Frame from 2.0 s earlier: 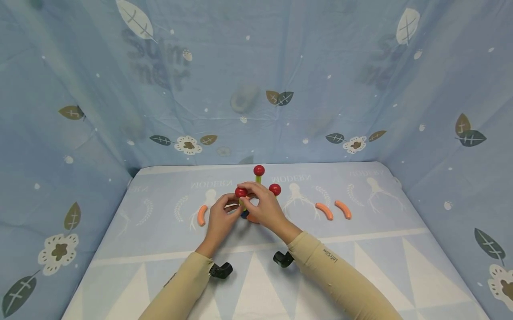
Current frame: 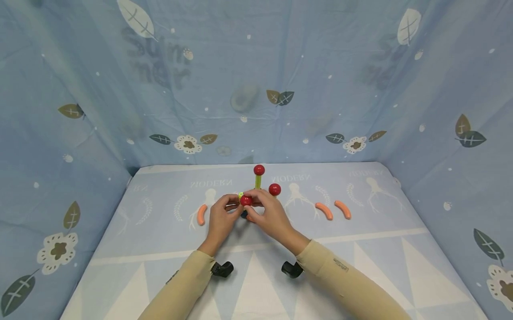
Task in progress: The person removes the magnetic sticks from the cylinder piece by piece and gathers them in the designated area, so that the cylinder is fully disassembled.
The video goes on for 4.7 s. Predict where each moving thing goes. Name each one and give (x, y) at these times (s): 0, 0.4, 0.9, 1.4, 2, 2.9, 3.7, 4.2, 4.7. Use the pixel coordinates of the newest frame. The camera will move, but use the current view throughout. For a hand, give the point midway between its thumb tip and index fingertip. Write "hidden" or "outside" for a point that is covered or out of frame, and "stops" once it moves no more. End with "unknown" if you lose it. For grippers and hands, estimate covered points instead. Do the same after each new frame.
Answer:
red ball: (246, 201) (259, 210) (278, 214) (290, 202) (295, 183) (295, 178) (293, 178) (285, 179) (285, 179)
left hand: (240, 201) (241, 202) (241, 203) (241, 204) (241, 205) (240, 206) (239, 207) (238, 210) (244, 216)
right hand: (242, 201) (255, 213) (274, 217) (286, 204) (293, 185) (295, 180) (296, 181) (294, 187) (290, 195)

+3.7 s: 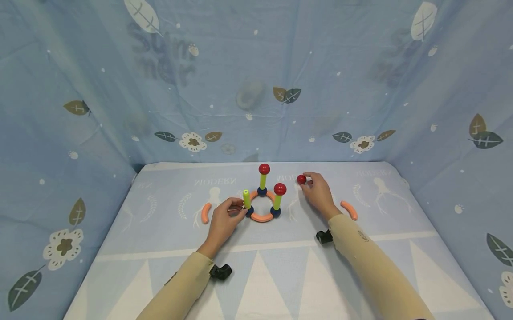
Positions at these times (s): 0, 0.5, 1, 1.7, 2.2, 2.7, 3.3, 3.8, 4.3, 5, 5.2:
red ball: (301, 180) (291, 180) stops
left hand: (243, 207) (242, 210) (248, 215) (265, 214) (270, 209) (274, 205) stops
right hand: (301, 181) (299, 186) (296, 195) (291, 205) (289, 203) (286, 195) (277, 189) stops

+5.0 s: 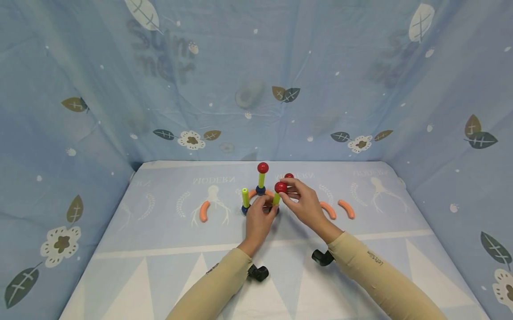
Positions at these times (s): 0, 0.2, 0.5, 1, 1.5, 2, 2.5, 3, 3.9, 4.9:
red ball: (281, 188) (282, 188) (285, 187) (292, 184) (302, 182) (304, 178) stops
right hand: (277, 187) (279, 188) (283, 187) (289, 185) (299, 182) (301, 178) (299, 177) (300, 177) (301, 180) (291, 192)

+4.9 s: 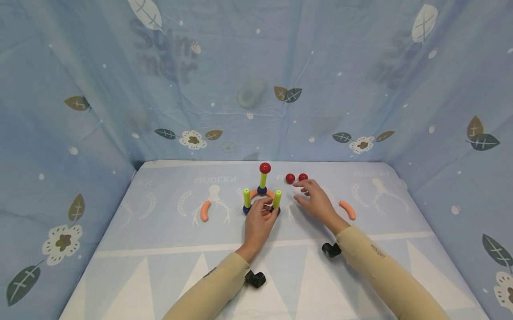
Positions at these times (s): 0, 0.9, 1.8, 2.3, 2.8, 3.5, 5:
lime green magnetic stick: (277, 199) (277, 199) (277, 199) (277, 199) (277, 199) (280, 198) (292, 197)
right hand: (292, 192) (288, 203) (280, 205) (276, 202) (275, 201) (277, 201) (289, 200)

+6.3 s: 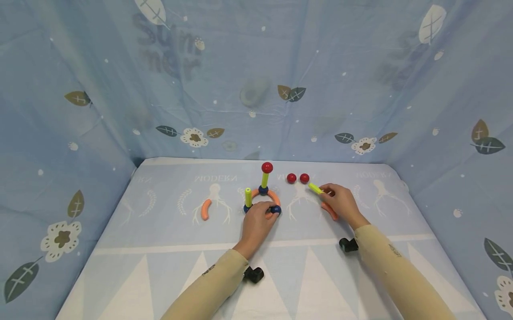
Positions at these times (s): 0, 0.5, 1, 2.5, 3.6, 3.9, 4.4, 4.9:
left hand: (275, 210) (275, 210) (275, 210) (273, 212) (252, 217) (242, 212) (238, 204) (241, 201)
right hand: (319, 192) (319, 194) (319, 193) (308, 196) (280, 211) (270, 211) (256, 209) (248, 208)

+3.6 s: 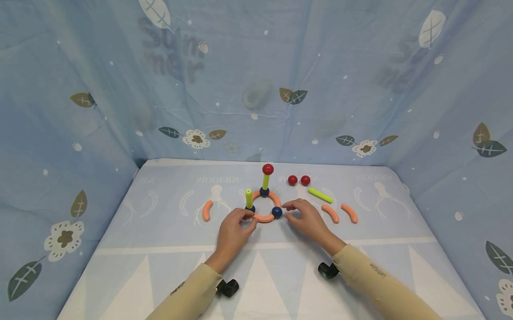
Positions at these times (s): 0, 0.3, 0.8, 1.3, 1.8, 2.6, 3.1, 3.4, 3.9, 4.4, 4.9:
lime green magnetic stick: (249, 199) (249, 199) (249, 199) (249, 199) (248, 198) (248, 198) (247, 197) (246, 196) (244, 194) (241, 194) (236, 193)
left hand: (253, 218) (244, 213) (240, 206) (242, 202) (247, 201) (247, 201) (246, 200) (246, 199) (244, 197) (240, 197) (233, 196)
right hand: (281, 212) (272, 213) (257, 211) (249, 209) stops

